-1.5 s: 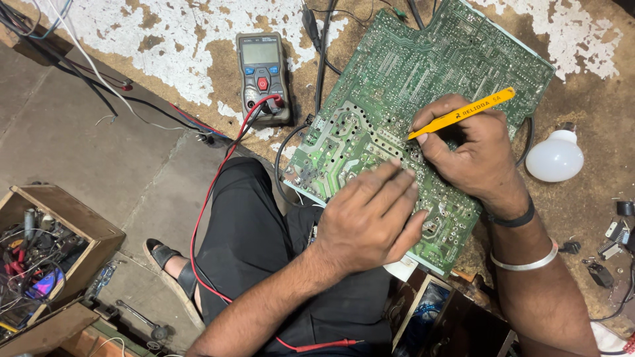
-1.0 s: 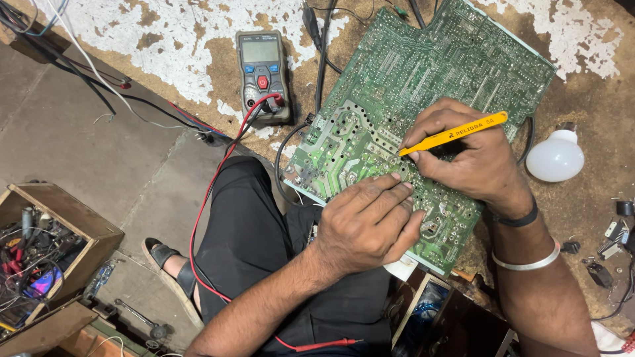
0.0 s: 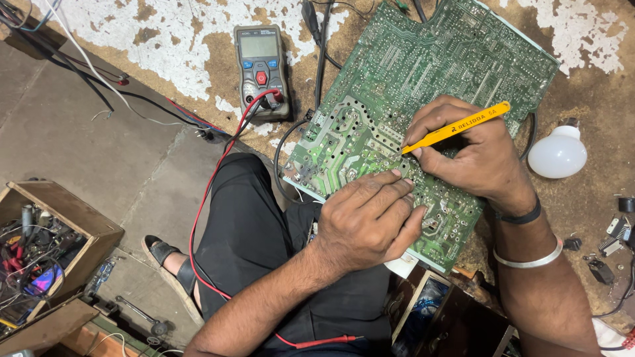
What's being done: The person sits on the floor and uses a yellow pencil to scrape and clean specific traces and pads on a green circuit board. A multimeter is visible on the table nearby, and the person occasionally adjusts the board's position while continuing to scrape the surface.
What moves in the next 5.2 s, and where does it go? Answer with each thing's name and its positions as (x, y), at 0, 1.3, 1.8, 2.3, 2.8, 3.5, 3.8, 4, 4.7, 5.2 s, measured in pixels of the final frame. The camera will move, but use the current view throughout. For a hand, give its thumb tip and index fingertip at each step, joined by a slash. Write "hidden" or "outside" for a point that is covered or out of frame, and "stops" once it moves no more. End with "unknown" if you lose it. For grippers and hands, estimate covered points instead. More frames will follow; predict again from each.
yellow tweezers: (455, 128) (450, 127) (446, 141) (446, 141) (445, 142) (446, 141) (453, 135) (467, 125) (447, 148) (441, 151)
right hand: (417, 151)/(413, 140) (414, 151)/(407, 138) (410, 156)/(407, 144) (410, 154)/(408, 144) (408, 155)/(408, 146) (412, 152)/(407, 147) (410, 145)/(410, 136) (416, 142)/(424, 129) (403, 152)/(399, 142) (401, 153)/(395, 144)

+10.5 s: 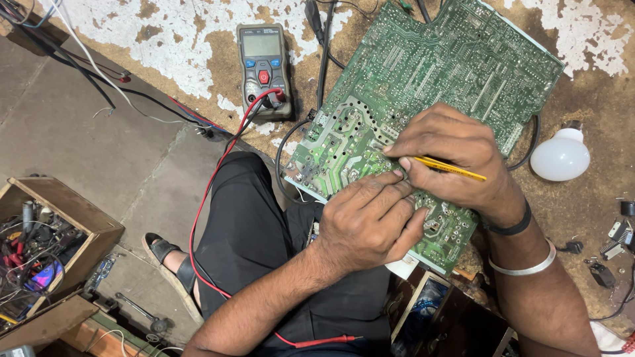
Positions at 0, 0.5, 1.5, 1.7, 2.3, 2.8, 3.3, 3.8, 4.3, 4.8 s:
yellow tweezers: (436, 165) (436, 165) (439, 162) (441, 162) (443, 148) (438, 154) (440, 154) (440, 153) (438, 155) (444, 153)
right hand: (401, 162)/(394, 154) (403, 161)/(395, 151) (406, 160)/(399, 150) (407, 160)/(400, 150) (410, 150)/(399, 142) (405, 161)/(396, 148) stops

